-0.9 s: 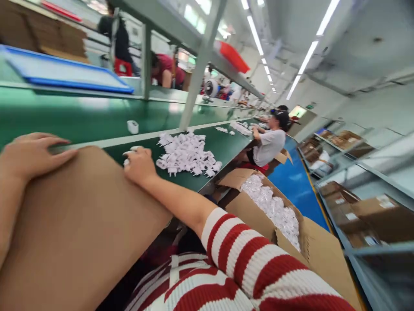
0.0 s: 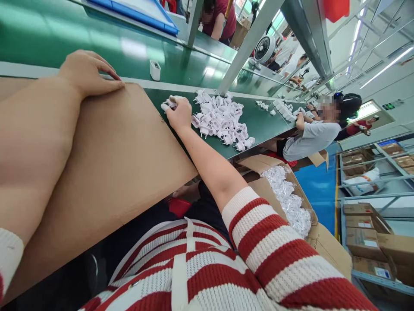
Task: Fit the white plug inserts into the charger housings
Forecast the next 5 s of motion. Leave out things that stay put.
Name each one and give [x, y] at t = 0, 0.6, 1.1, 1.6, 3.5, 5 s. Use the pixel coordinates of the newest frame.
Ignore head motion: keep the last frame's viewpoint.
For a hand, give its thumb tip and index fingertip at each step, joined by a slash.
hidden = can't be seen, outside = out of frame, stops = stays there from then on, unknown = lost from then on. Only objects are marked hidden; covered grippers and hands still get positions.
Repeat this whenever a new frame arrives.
white charger housing: [155, 70] [155, 70] [123, 66] [132, 118] [126, 135] outside
white two-pin plug insert: [169, 105] [161, 107] [164, 95] [152, 104] [128, 127] outside
left hand: [124, 83]/[119, 80] [118, 86]/[111, 85] [127, 72]/[121, 59] [138, 120]/[127, 115] [125, 126]/[133, 134] [80, 17]/outside
right hand: [167, 105]/[169, 101] [158, 108]/[154, 104] [167, 90]/[163, 94] [154, 100]/[152, 101] [136, 128]/[124, 122] [119, 118]/[121, 99]

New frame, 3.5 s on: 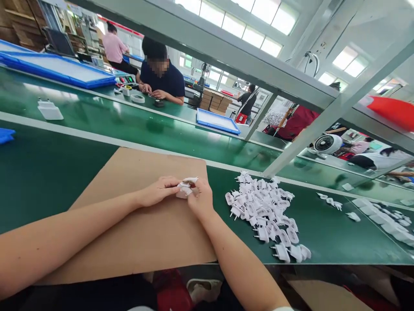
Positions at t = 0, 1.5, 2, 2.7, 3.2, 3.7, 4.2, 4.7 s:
white charger housing: [181, 193] [152, 133] [152, 133] [152, 133] [152, 133] [152, 133] [152, 133] hidden
white two-pin plug insert: [185, 187] [152, 126] [152, 126] [152, 126] [152, 126] [152, 126] [152, 126] hidden
left hand: [182, 188]/[186, 192] [192, 136]/[183, 123] [188, 178]/[189, 168] [189, 182]/[190, 172] [190, 181]/[191, 173] [190, 180]/[191, 171] [189, 184]/[191, 175] [189, 181]/[191, 171]
right hand: [189, 189]/[184, 184] [184, 180]/[191, 168] [190, 178]/[196, 168] [216, 201]/[228, 181] [266, 229]/[295, 216] [252, 218]/[269, 202] [292, 207]/[297, 207] [290, 216]/[287, 205]

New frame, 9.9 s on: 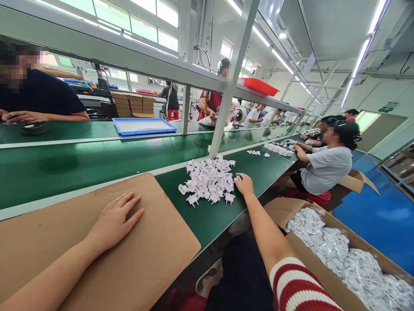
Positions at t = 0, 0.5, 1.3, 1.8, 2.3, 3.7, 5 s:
white two-pin plug insert: [237, 178] [237, 178] [238, 177] [238, 178] [240, 175] [154, 203] [162, 200]
right hand: [237, 180]/[235, 174] [238, 180]/[235, 174] [238, 177]/[237, 173] [237, 178]/[235, 174] [240, 172]/[237, 174] [156, 196]/[162, 186] [137, 215]/[137, 215]

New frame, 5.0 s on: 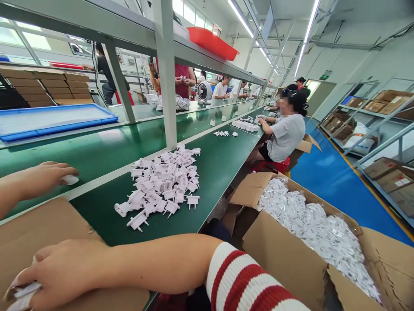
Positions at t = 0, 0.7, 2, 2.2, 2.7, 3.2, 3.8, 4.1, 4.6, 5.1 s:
white two-pin plug insert: [27, 290] outside hidden hidden outside hidden hidden hidden hidden hidden
right hand: [16, 302]/[21, 300] [11, 277]/[10, 260] [50, 285]/[16, 306] [46, 287]/[18, 302] outside/[7, 271] outside/[17, 247] outside outside outside [7, 308]/[17, 282]

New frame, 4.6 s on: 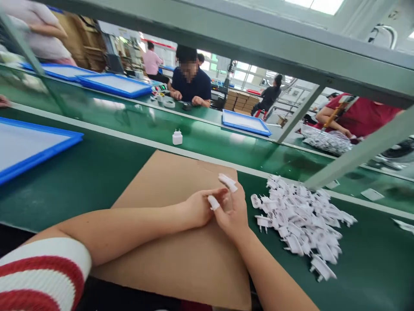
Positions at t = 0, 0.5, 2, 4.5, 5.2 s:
white two-pin plug insert: [256, 201] [256, 201] [256, 201] [256, 201] [247, 180]
left hand: [211, 209]/[230, 209] [212, 210]/[226, 205] [212, 196]/[218, 185] [215, 198]/[218, 186] [217, 202]/[226, 184]
right hand: [212, 197]/[215, 180] [225, 189]/[227, 181] [224, 176]/[219, 180] unknown

